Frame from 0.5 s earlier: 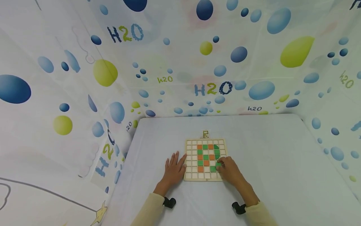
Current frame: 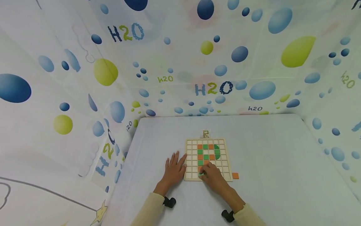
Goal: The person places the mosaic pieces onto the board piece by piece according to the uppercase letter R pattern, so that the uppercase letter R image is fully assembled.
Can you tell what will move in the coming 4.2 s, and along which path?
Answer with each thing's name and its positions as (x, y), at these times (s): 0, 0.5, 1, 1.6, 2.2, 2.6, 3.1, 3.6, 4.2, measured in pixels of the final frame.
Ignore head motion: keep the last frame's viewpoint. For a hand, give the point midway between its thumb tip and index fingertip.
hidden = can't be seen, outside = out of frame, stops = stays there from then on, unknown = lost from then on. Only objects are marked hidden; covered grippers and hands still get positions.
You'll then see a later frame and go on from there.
right hand: (196, 176) (196, 178) (196, 177) (195, 178) (196, 177) (200, 178) (233, 172) (231, 176) unknown

